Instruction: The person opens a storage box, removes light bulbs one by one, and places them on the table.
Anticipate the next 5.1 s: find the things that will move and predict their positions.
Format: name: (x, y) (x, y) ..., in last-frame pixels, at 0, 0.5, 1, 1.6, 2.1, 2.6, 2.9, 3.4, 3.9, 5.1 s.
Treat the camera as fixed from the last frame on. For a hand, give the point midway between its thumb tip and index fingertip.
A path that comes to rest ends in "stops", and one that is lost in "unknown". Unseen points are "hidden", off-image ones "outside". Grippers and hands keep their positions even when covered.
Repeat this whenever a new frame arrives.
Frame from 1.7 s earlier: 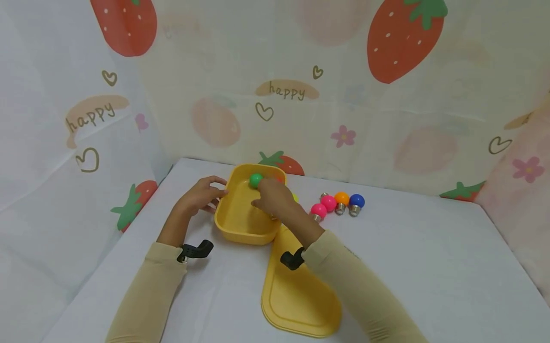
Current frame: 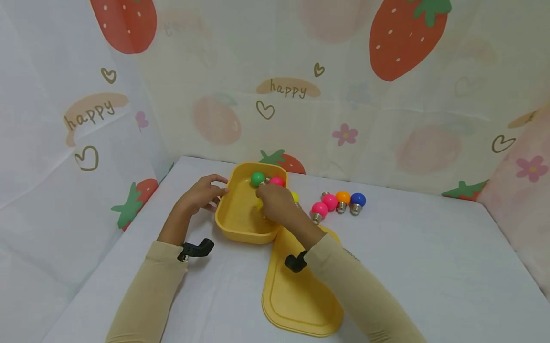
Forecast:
yellow light bulb: (260, 205) (272, 198) (296, 200) (318, 205) (336, 209) (346, 214) (347, 218) stops
right hand: (257, 202) (264, 195) (287, 196) (309, 200) (326, 204) (336, 207) (339, 210) (339, 213) (339, 214) (345, 205)

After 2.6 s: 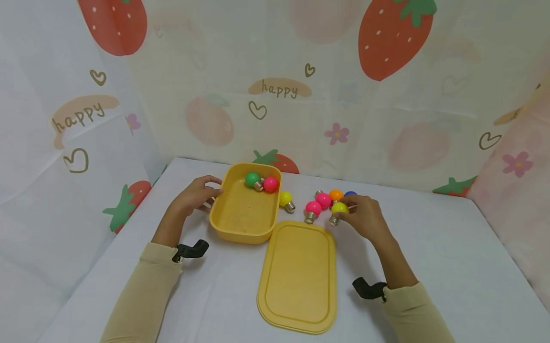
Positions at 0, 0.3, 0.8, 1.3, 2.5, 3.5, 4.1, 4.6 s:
right hand: (330, 206) (332, 209) (333, 212) (332, 213) (339, 203) (291, 194) (265, 185) (251, 180)

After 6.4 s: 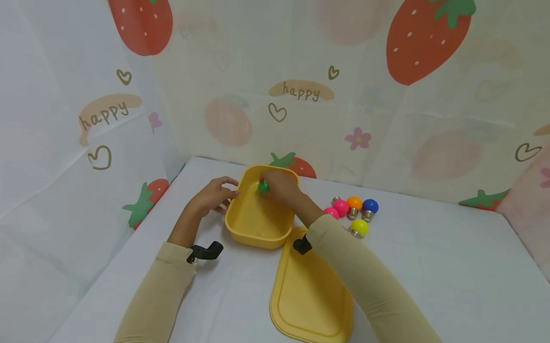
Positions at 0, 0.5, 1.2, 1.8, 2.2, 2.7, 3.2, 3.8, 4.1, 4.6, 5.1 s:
green light bulb: (264, 188) (264, 192) (261, 191) (265, 185) (278, 187) (292, 196) (307, 200) (336, 210) (348, 215) (364, 221) (378, 224)
right hand: (260, 188) (260, 189) (257, 190) (262, 184) (273, 186) (285, 192) (301, 199) (328, 209) (339, 212) (356, 217) (367, 218)

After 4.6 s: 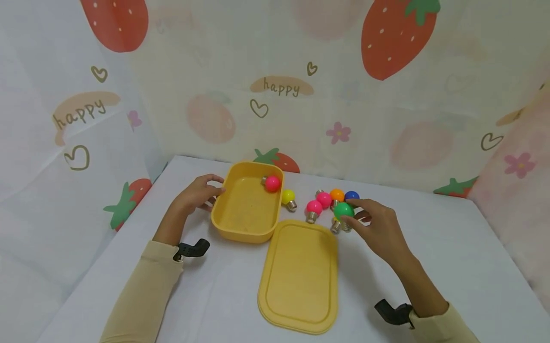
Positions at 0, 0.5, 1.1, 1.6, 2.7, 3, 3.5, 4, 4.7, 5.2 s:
green light bulb: (345, 212) (358, 214) (362, 218) (361, 222) stops
right hand: (337, 208) (348, 209) (354, 211) (354, 214) (355, 215) (357, 213) (358, 208) (351, 209) (332, 217) (309, 211)

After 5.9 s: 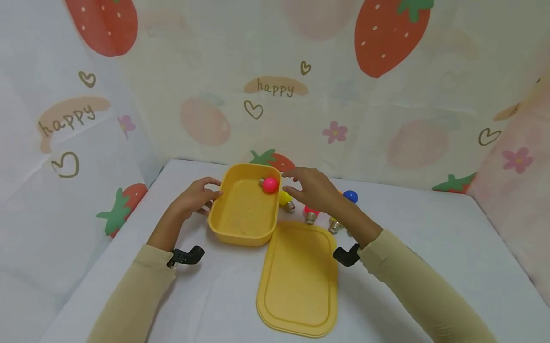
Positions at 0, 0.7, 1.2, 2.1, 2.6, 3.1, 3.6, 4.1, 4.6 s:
pink light bulb: (270, 185) (270, 185) (266, 186) (259, 189) (260, 187) (267, 188) (292, 194) (319, 208) (341, 223)
right hand: (279, 184) (261, 184) (262, 188) (257, 186) (255, 187) (261, 189) (286, 197) (312, 209) (334, 223)

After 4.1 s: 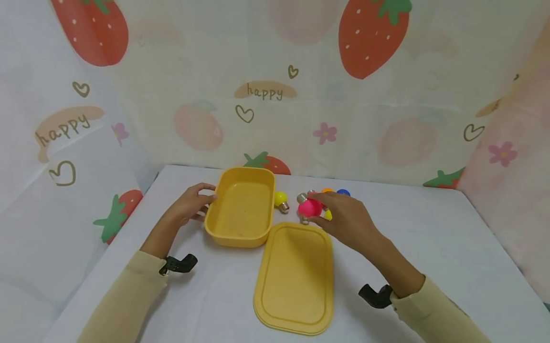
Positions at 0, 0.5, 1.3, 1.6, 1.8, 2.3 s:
pink light bulb: (310, 207) (333, 221) (367, 226) stops
right hand: (304, 208) (326, 221) (358, 224) stops

